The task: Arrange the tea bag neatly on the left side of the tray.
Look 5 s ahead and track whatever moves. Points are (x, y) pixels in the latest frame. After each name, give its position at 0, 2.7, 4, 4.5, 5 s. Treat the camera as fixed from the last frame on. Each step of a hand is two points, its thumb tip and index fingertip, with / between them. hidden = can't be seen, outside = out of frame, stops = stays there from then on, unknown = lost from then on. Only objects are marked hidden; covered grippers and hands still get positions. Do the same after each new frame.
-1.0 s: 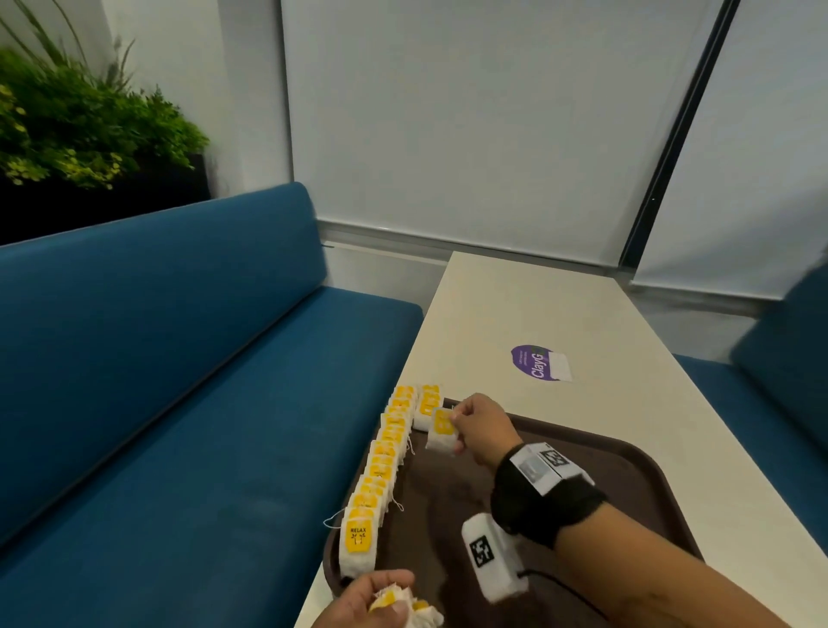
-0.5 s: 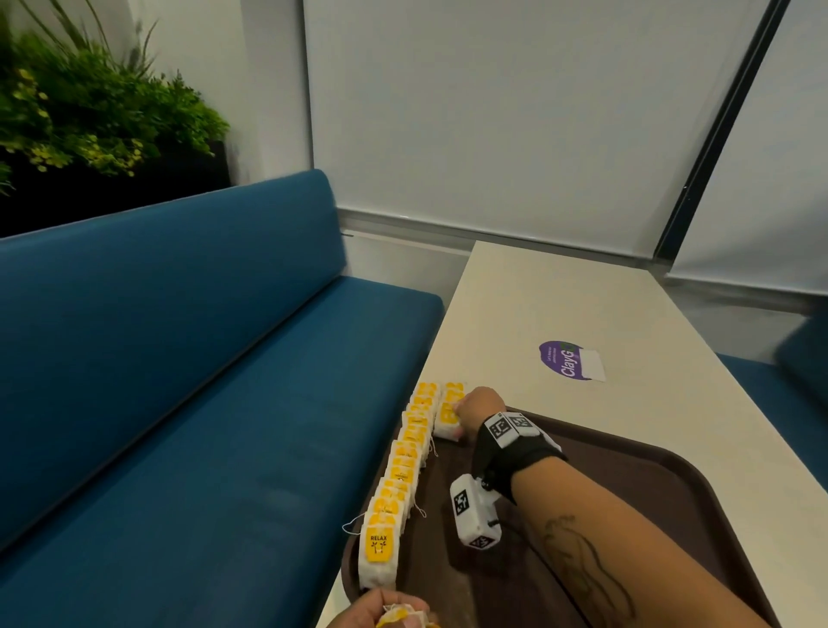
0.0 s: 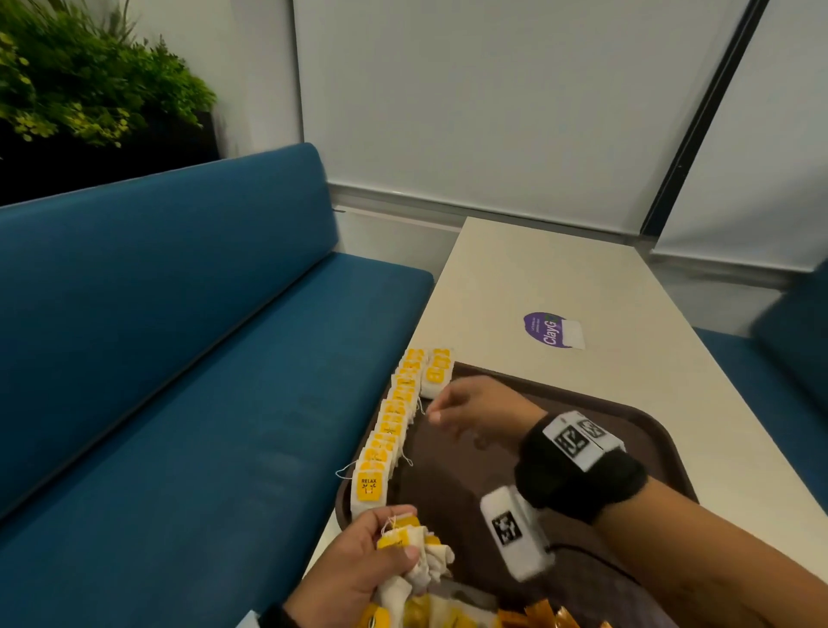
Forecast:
yellow-tagged tea bag: hidden (399, 524) (418, 505) (435, 399) (429, 400)
small bunch of tea bags: (414, 552) (397, 552) (401, 589) (396, 555) (381, 563)
left hand: (419, 563)/(424, 527) (405, 517)/(417, 501) (417, 518)/(414, 508) (402, 522)/(402, 517) (383, 504)/(391, 505)
right hand: (429, 418)/(430, 417) (441, 386)/(442, 383) (422, 519)/(424, 514) (441, 402)/(441, 404) (433, 404)/(438, 399)

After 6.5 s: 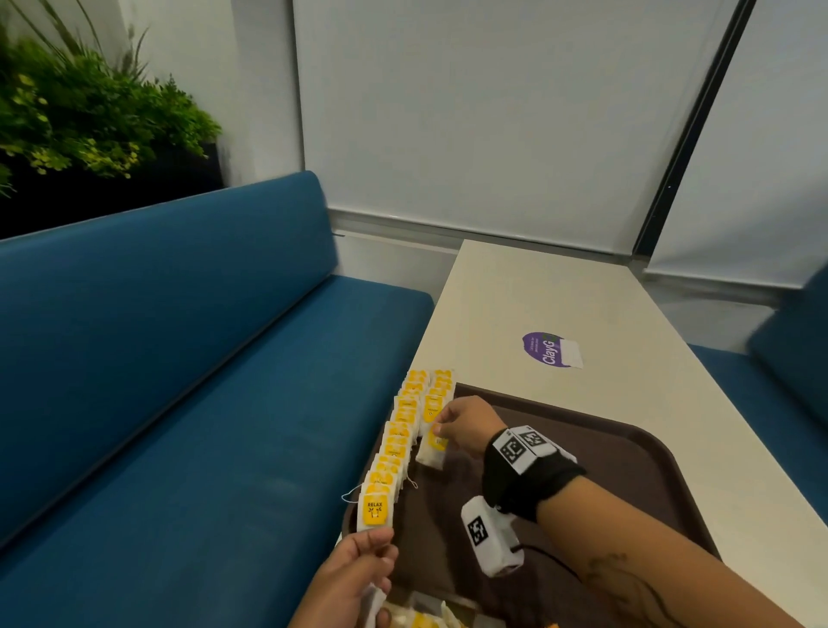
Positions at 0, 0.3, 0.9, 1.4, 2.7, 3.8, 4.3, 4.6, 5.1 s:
yellow-tagged tea bag: (371, 605) (366, 589) (369, 587) (361, 595) (444, 555) (426, 446) stops
large bunch of tea bags: (427, 618) (427, 618) (427, 618) (427, 618) (427, 618) (427, 618) outside outside outside
left hand: (393, 572)/(400, 545) (383, 574)/(393, 543) (386, 579)/(399, 537) (362, 525)/(385, 528) (441, 573)/(431, 544) (383, 556)/(392, 544) outside/(408, 593) outside/(442, 605) outside/(460, 611)
right hand: (433, 429)/(434, 432) (421, 429)/(420, 424) (436, 433)/(434, 431) (432, 423)/(442, 413) (431, 583)/(439, 577) (432, 445)/(444, 442) outside outside outside

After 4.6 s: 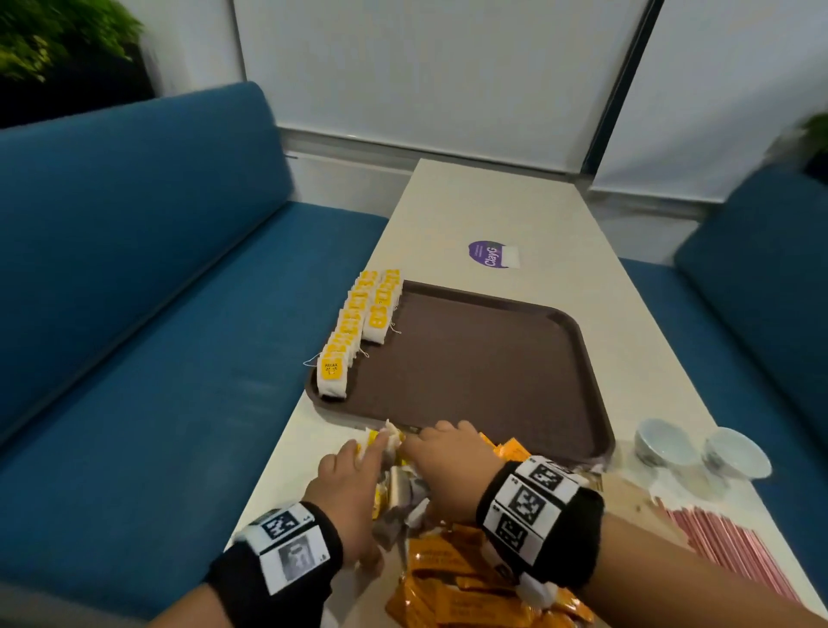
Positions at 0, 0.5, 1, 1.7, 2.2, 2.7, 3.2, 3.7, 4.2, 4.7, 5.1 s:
large bunch of tea bags: (396, 487) (398, 479) (398, 463) (364, 425) (362, 482) (372, 474) (359, 441) (349, 433) (343, 441) (381, 424) (374, 429)
yellow-tagged tea bag: hidden hidden hidden hidden hidden hidden hidden (401, 518) (406, 421) (405, 401) (403, 413)
yellow-tagged tea bag: hidden hidden hidden hidden hidden hidden (379, 408) (359, 398) (348, 406) (397, 376) (397, 386)
left hand: (387, 557)/(385, 423) (415, 513)/(398, 425) (420, 501)/(417, 419) (395, 435)/(388, 410) (372, 506)/(378, 484) (377, 500)/(385, 479) (386, 450)/(390, 425) (363, 406)/(369, 408) (352, 415)/(356, 422) (409, 390)/(416, 399) (406, 398)/(416, 406)
right hand: (414, 515)/(407, 448) (407, 495)/(389, 457) (409, 469)/(387, 440) (438, 439)/(419, 431) (415, 463)/(405, 455) (413, 446)/(408, 444) (388, 434)/(373, 428) (404, 494)/(389, 465) (424, 405)/(420, 403) (395, 422)/(400, 418) (407, 414)/(409, 399)

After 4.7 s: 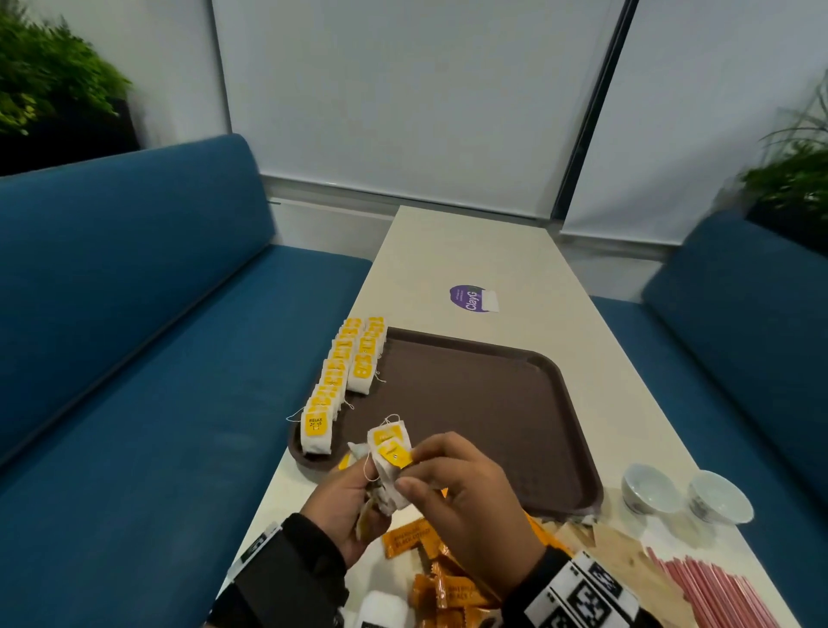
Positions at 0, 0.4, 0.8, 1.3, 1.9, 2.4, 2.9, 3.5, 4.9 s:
large bunch of tea bags: (367, 479) (362, 484) (348, 492) (312, 474) (315, 474) (328, 477) (332, 469) (326, 486) (346, 503)
yellow-tagged tea bag: (395, 464) (393, 476) (399, 460) (376, 369) (358, 383) (351, 377) (351, 377) hidden hidden
yellow-tagged tea bag: (386, 435) (385, 445) (364, 454) (318, 442) (322, 444) (344, 441) (373, 383) (356, 393) (353, 394)
left hand: (398, 449)/(405, 458) (395, 457)/(405, 466) (372, 468)/(370, 468) (332, 449)/(338, 456) (331, 454)/(338, 446) (352, 445)/(362, 438) (347, 441)/(355, 446) (342, 459)/(348, 462) (382, 486)/(387, 476)
right hand: (386, 489)/(390, 481) (397, 476)/(399, 461) (405, 448)/(398, 444) (380, 353)/(387, 361) (359, 370)/(366, 372) (352, 433)/(354, 429) (382, 370)/(387, 372) (363, 375)/(364, 378) (386, 459)/(378, 454)

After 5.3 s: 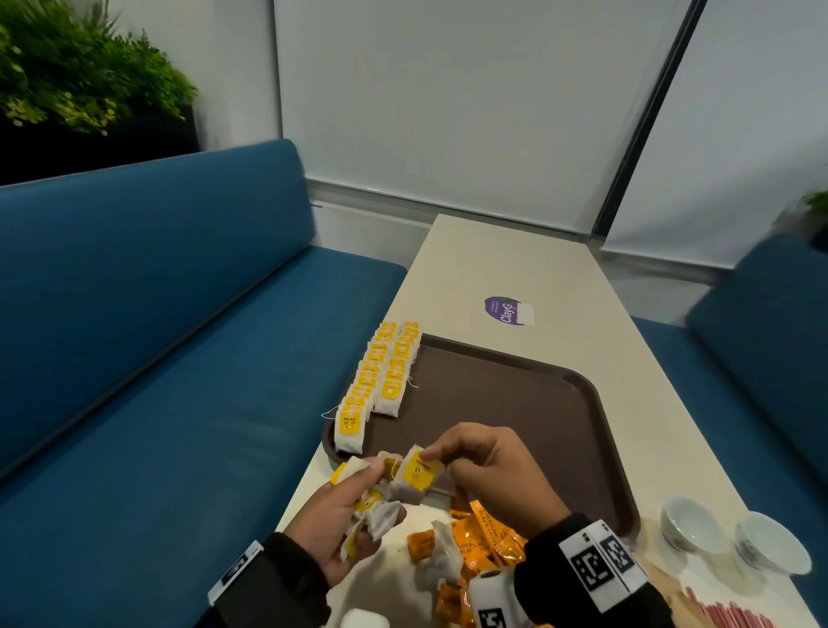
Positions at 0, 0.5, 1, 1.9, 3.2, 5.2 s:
large bunch of tea bags: (366, 504) (346, 482) (336, 486) (373, 506) (346, 488) (338, 485)
yellow-tagged tea bag: (415, 474) (426, 428) (387, 413) (387, 408) hidden hidden
yellow-tagged tea bag: (445, 554) (445, 554) (445, 554) (448, 555) (382, 416) hidden
left hand: (385, 460)/(402, 472) (360, 452)/(374, 457) (351, 459)/(362, 457) (386, 477)/(399, 488) (357, 468)/(367, 470) (351, 469)/(367, 454)
right hand: (445, 463)/(423, 465) (423, 424)/(418, 424) (394, 393)/(393, 394) (460, 518)/(435, 529) (392, 402)/(390, 407) (381, 418)/(391, 409)

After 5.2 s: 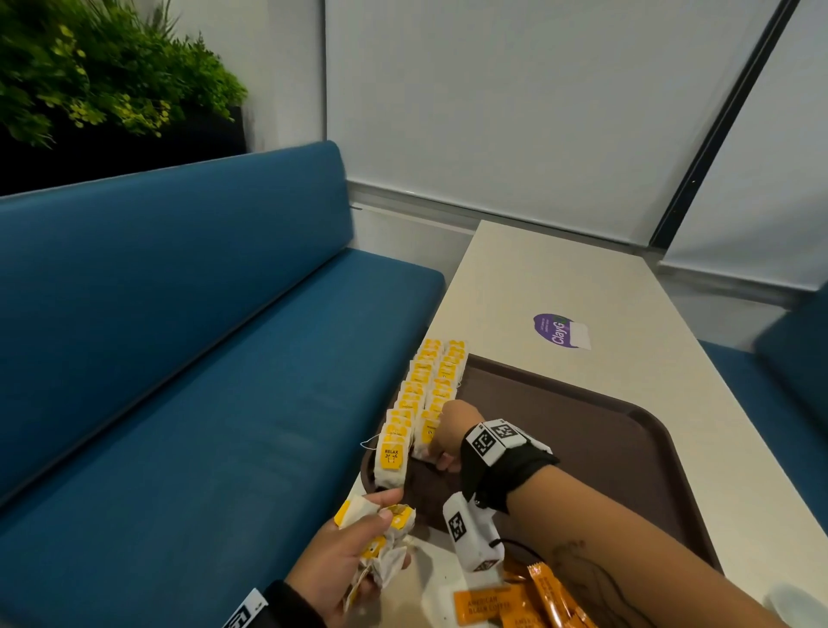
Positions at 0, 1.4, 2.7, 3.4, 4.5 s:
large bunch of tea bags: (379, 536) (381, 558) (422, 596) (403, 561) (382, 544)
yellow-tagged tea bag: hidden hidden (415, 537) (429, 518) (425, 467)
left hand: (394, 518)/(412, 500) (398, 530)/(413, 510) (455, 582)/(458, 549) (428, 524)/(427, 523) (382, 498)/(397, 485)
right hand: (424, 451)/(435, 442) (450, 434)/(458, 446) (412, 546)/(418, 520) (435, 520)/(441, 516) (432, 459)/(442, 463)

